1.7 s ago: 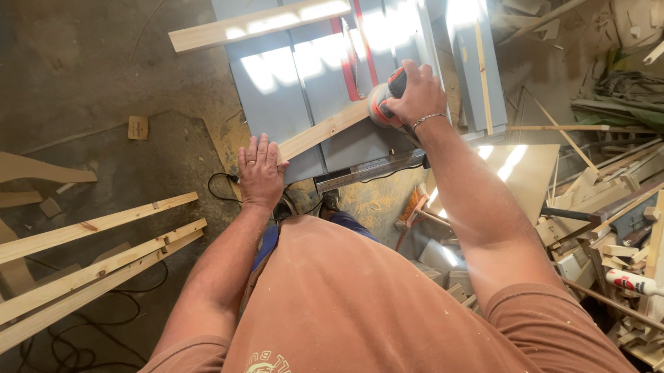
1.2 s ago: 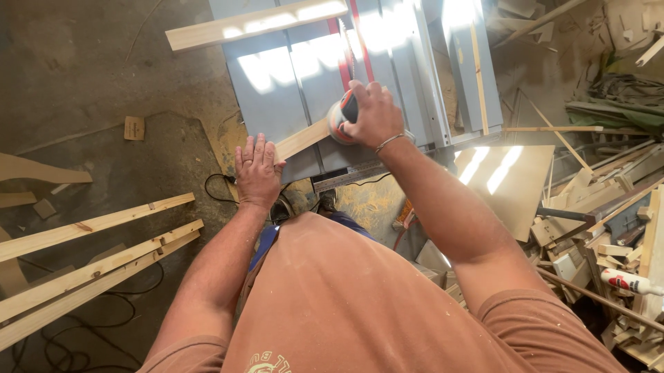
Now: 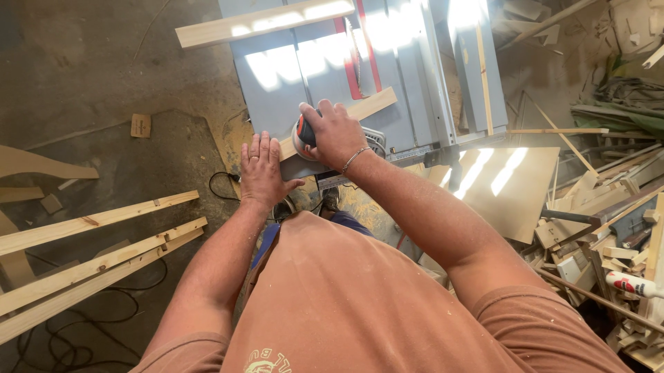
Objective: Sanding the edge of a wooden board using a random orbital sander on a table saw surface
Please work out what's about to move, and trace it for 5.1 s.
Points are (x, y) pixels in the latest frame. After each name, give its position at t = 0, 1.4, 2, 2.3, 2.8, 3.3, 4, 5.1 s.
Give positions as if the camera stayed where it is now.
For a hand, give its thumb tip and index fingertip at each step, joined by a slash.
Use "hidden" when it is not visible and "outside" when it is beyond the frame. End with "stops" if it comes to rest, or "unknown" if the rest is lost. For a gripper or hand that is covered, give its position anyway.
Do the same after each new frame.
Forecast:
orange and gray orbital sander: (307, 134) (397, 96) (329, 128) (340, 127) (391, 99) (418, 102) (377, 117) (352, 120)
short pine board: (322, 127) (321, 134) (317, 135) (321, 141) (322, 143) (320, 148) (315, 149) (319, 145)
left hand: (303, 187)/(274, 141) (301, 181)/(273, 145) (298, 184)/(272, 148) (292, 183)/(269, 157) (291, 180)/(270, 161) (269, 170)/(264, 170) (288, 177)/(268, 161) (287, 176)/(266, 162)
right hand: (309, 150)/(305, 108) (401, 97)/(412, 67) (327, 145)/(332, 106) (335, 143)/(344, 106) (391, 104)/(409, 69) (420, 108)/(442, 70) (378, 126)/(389, 88) (353, 134)/(360, 94)

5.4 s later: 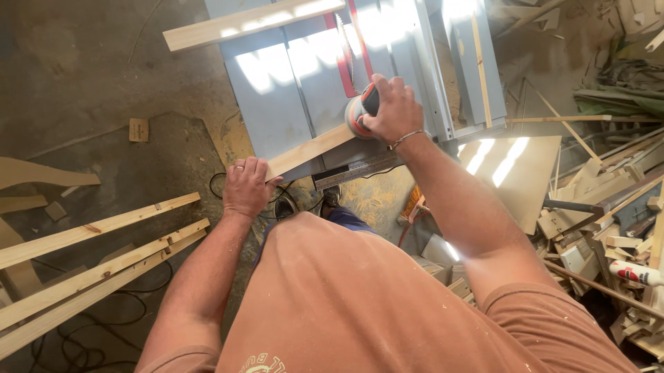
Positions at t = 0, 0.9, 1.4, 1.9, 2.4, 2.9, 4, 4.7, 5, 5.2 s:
orange and gray orbital sander: (364, 109) (365, 107) (345, 122) (330, 130) (372, 107) (359, 122) (423, 153) (395, 138) (382, 123) (380, 119)
short pine board: (314, 147) (312, 148) (313, 148) (308, 149) (311, 147) (312, 145) (253, 116) (298, 153) (311, 154) (313, 152)
left hand: (282, 179)/(261, 168) (280, 180)/(259, 169) (280, 180)/(259, 169) (280, 180)/(259, 168) (279, 180)/(258, 169) (278, 180)/(257, 169) (237, 120)/(249, 122) (309, 173)/(299, 168) (308, 173)/(298, 156) (311, 169)/(294, 155)
right hand: (366, 120)/(375, 79) (369, 116)/(379, 76) (346, 136)/(351, 95) (329, 146)/(333, 106) (374, 116)/(384, 76) (360, 134)/(365, 93) (424, 161)/(448, 125) (395, 147)/(415, 107) (383, 133)/(398, 93) (381, 129)/(395, 90)

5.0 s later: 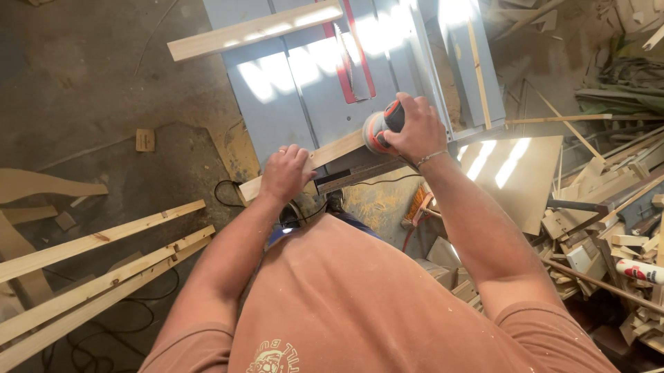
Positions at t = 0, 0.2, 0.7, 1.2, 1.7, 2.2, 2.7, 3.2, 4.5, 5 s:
orange and gray orbital sander: (385, 126) (383, 122) (357, 128) (350, 131) (387, 115) (366, 130) (368, 124) (391, 119) (375, 122) (349, 133)
left hand: (314, 177)/(304, 161) (317, 173)/(300, 159) (317, 172)/(300, 159) (318, 172)/(303, 158) (316, 171)/(318, 150) (317, 170)/(320, 153) (317, 170)/(314, 155) stops
right hand: (386, 136)/(400, 97) (385, 131)/(397, 93) (357, 140)/(367, 100) (352, 143)/(360, 103) (389, 121)/(403, 85) (368, 141)/(377, 102) (371, 133)/(379, 94) (392, 127)/(409, 90) (377, 132)/(387, 94) (345, 146)/(354, 109)

